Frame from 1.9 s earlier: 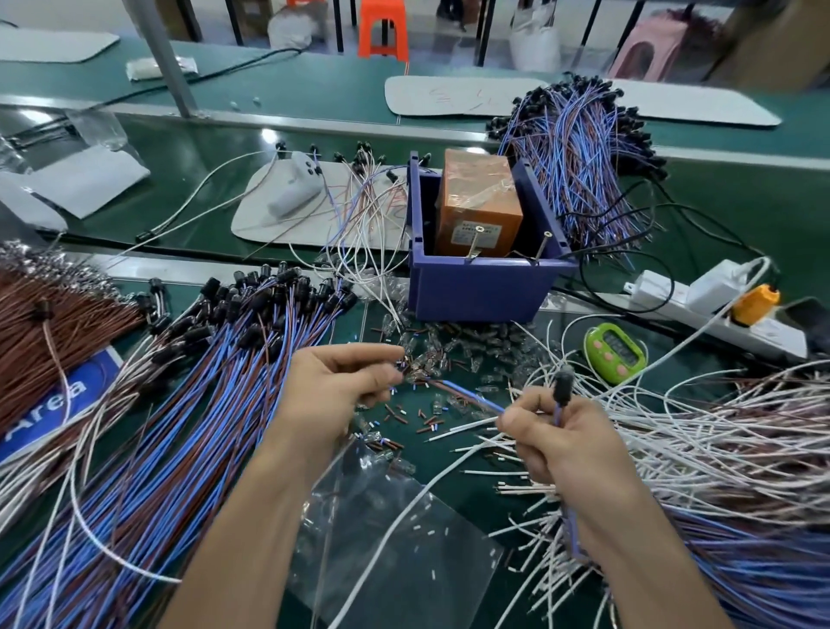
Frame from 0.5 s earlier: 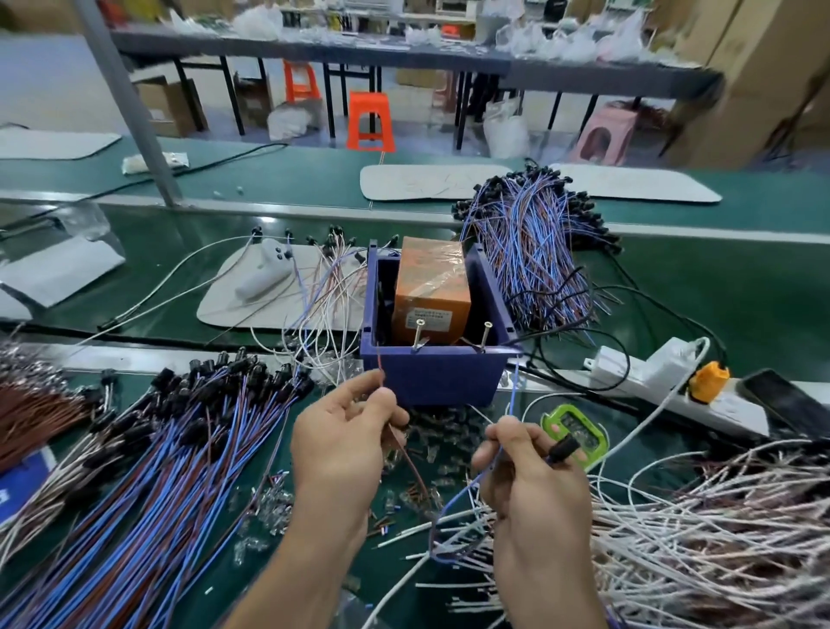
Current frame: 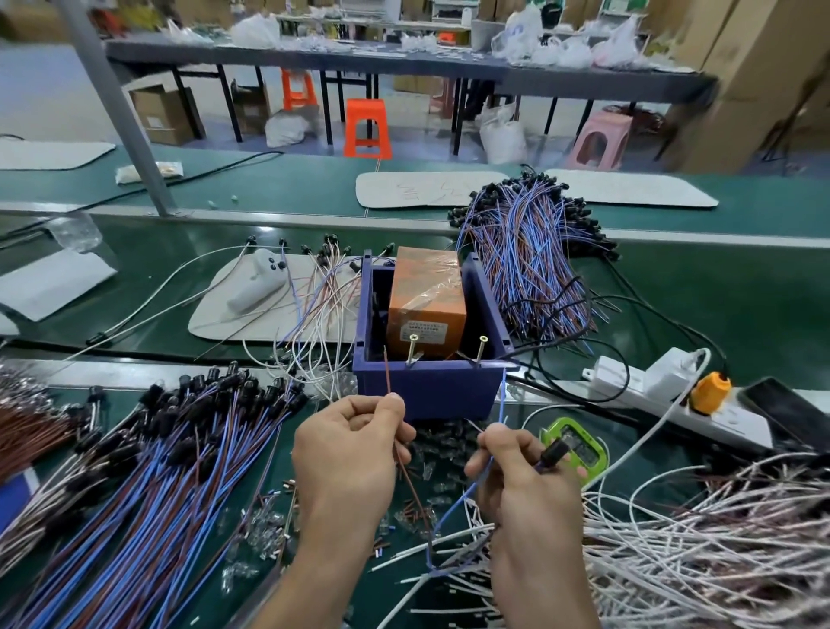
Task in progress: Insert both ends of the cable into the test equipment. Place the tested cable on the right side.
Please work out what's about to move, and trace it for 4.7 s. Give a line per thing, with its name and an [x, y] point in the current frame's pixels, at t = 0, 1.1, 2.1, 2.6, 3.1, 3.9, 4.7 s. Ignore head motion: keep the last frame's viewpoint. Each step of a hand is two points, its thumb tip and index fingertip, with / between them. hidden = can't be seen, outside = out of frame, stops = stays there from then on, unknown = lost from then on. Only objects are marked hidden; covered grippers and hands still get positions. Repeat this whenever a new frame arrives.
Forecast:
blue and brown cable with black lamp socket: [438, 564] [450, 563] outside outside outside hidden hidden
left hand: [393, 391]/[401, 412] [414, 400]/[419, 394] [514, 502]/[509, 516] outside outside [579, 565]/[592, 569] [199, 493]/[193, 449]
right hand: [487, 423]/[479, 443] [475, 412]/[474, 432] [566, 504]/[549, 515] outside outside [726, 572]/[725, 580] [282, 503]/[246, 485]

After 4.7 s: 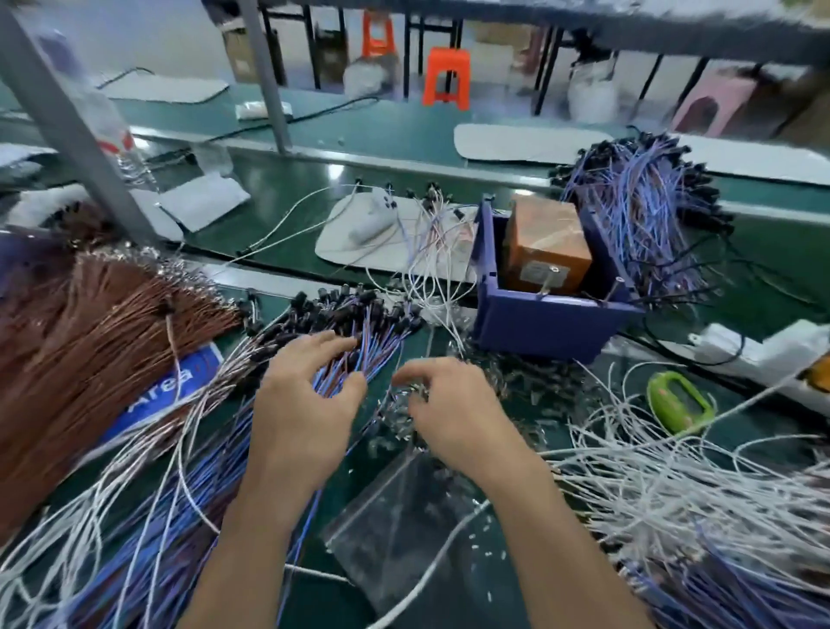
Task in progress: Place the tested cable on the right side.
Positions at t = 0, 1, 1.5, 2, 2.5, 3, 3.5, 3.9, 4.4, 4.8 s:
blue and brown cable with black lamp socket: hidden [376, 390] [439, 379] [558, 446] [593, 465] [634, 505] [571, 506] [546, 507] [567, 431] [574, 422]
left hand: [357, 374]/[354, 339] [334, 384]/[338, 357] [418, 389]/[430, 376] [482, 416]/[501, 415] [518, 426]/[543, 409] [456, 385]/[478, 369] [545, 407]/[567, 406] [545, 393]/[559, 391] [503, 335]/[536, 327] [503, 327]/[509, 328]
right hand: [415, 397]/[386, 378] [389, 348]/[384, 364] [534, 304]/[526, 300] [561, 401]/[555, 422] [553, 415]/[540, 425] [609, 407]/[589, 430] [554, 409]/[553, 409] [566, 399]/[565, 407] [636, 351]/[641, 363] [635, 347]/[647, 363]

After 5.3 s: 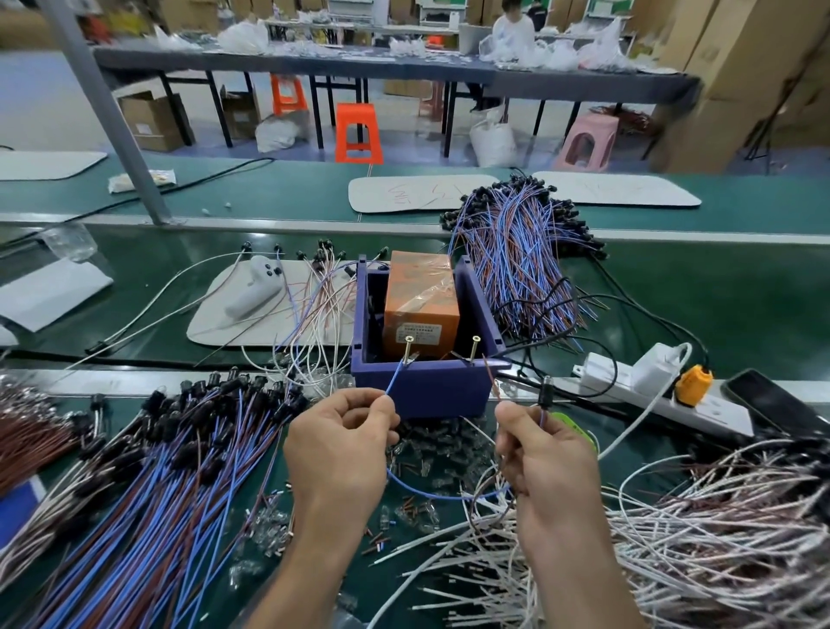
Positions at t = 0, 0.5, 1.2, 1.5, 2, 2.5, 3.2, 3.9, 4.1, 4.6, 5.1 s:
blue and brown cable with black lamp socket: [454, 498] [455, 498] [455, 500] [457, 500] [449, 496] [454, 553] outside outside outside hidden hidden
left hand: [387, 399]/[389, 401] [394, 404]/[396, 406] [385, 396]/[389, 402] [390, 399]/[394, 403] [385, 398]/[392, 403] [446, 452]/[443, 443] [520, 468]/[531, 486] outside outside [573, 553]/[573, 602] [275, 470]/[307, 495]
right hand: [496, 407]/[507, 427] [493, 402]/[495, 426] [496, 409]/[502, 431] [499, 408]/[504, 434] [478, 403]/[480, 419] [471, 459]/[477, 482] [754, 553]/[713, 557] outside outside [647, 605]/[657, 626] [373, 537]/[375, 549]

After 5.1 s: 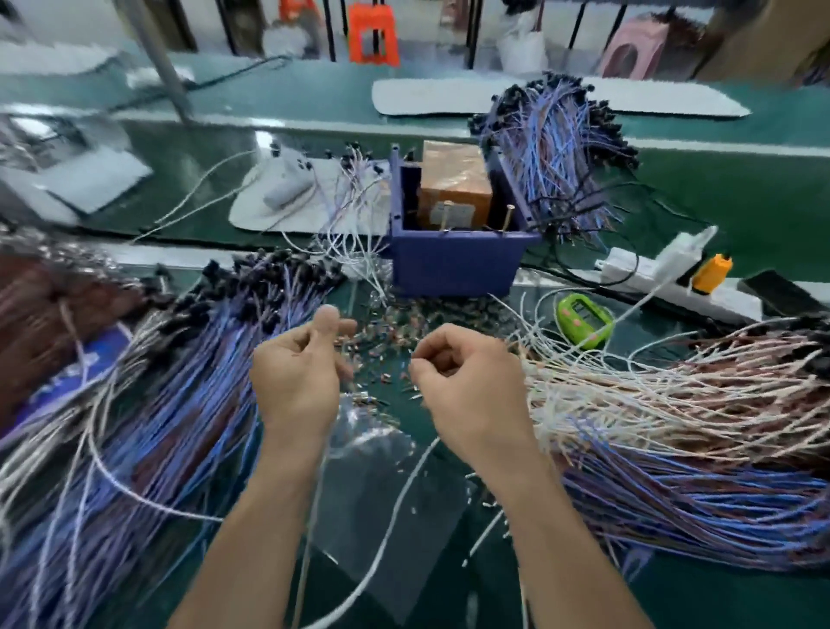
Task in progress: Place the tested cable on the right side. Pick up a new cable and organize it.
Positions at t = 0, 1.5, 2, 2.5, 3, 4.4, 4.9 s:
blue and brown cable with black lamp socket: hidden [279, 319] [333, 352] [445, 372] [506, 471] [483, 444] [491, 414]
left hand: [330, 305]/[356, 328] [288, 335]/[289, 321] [333, 369]/[338, 362] [310, 349]/[310, 334] [457, 343]/[454, 346] [445, 289]/[461, 295] [418, 273]/[428, 278]
right hand: [413, 362]/[416, 368] [320, 258]/[309, 246] [406, 275]/[382, 278] [574, 297]/[555, 305] [440, 361]/[444, 381] [495, 305]/[494, 319] [512, 287]/[523, 302]

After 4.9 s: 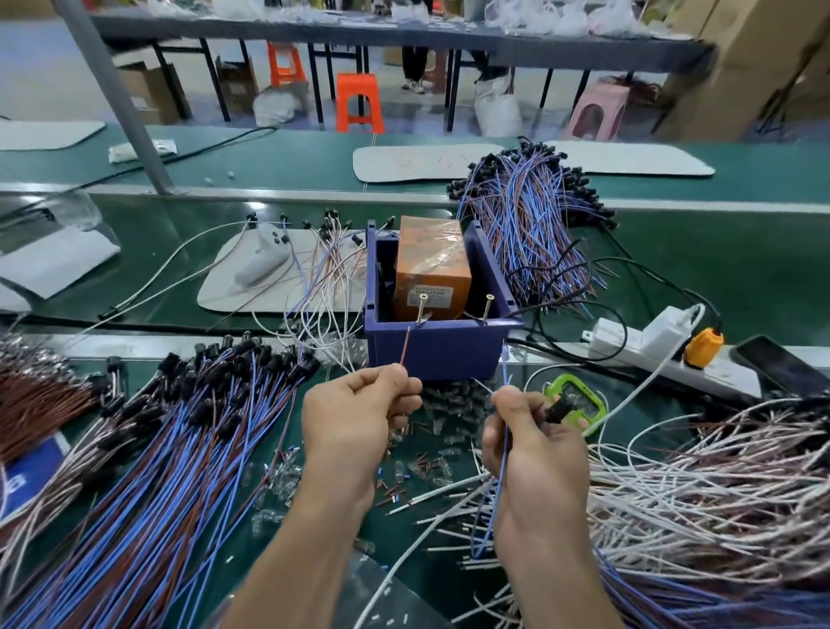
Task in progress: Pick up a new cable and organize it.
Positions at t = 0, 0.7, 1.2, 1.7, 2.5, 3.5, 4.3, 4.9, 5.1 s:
blue and brown cable with black lamp socket: [484, 547] [497, 534] [494, 482] [498, 505] [581, 613] outside hidden hidden hidden
left hand: [397, 370]/[407, 377] [412, 351]/[423, 357] [414, 357]/[424, 370] [410, 353]/[419, 350] [528, 427]/[538, 446] [668, 609]/[672, 541] [388, 459]/[409, 441] [259, 472]/[217, 413] [232, 457]/[210, 411]
right hand: [500, 388]/[513, 410] [503, 384]/[514, 407] [502, 354]/[509, 371] [505, 375]/[507, 392] [716, 517]/[700, 481] outside [428, 461]/[410, 453] [249, 410]/[264, 423] [237, 408]/[262, 425]

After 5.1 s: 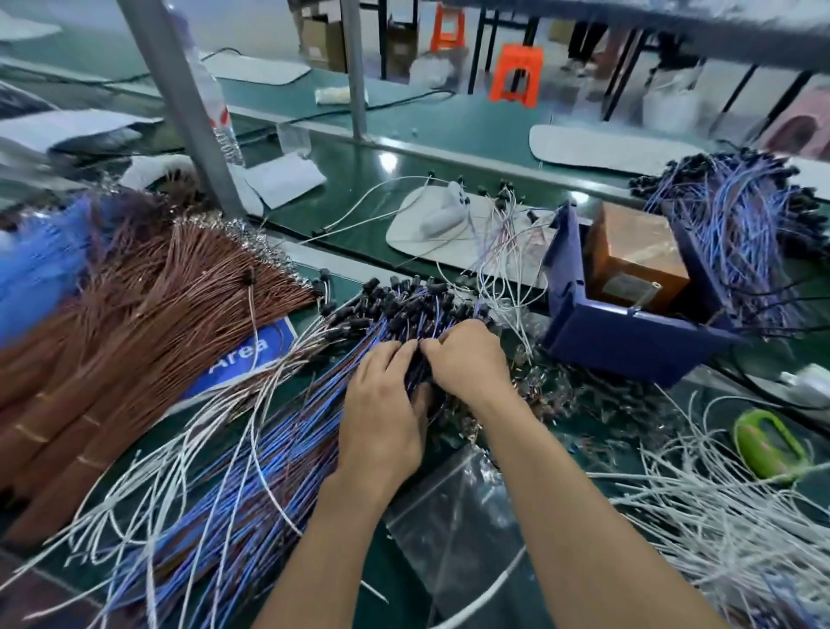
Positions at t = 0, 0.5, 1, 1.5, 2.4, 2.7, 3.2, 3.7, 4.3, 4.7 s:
blue and brown cable with black lamp socket: hidden [470, 390] [600, 457] [720, 602] [736, 628] outside [651, 601] [645, 551] [638, 473] [647, 469]
left hand: [420, 378]/[407, 335] [468, 403]/[490, 383] [488, 437]/[498, 418] [611, 449]/[631, 428] [567, 398]/[593, 392] [572, 402]/[585, 396] [626, 436]/[645, 436] [636, 407]/[646, 403] [603, 341]/[610, 352] [623, 341]/[645, 338]
right hand: [423, 339]/[437, 361] [498, 358]/[506, 343] [760, 384]/[717, 391] [629, 461]/[632, 481] [657, 475]/[653, 491] [643, 468]/[663, 494] [625, 446]/[636, 444] [687, 426]/[691, 432] [725, 389]/[739, 406] [724, 385]/[732, 398]

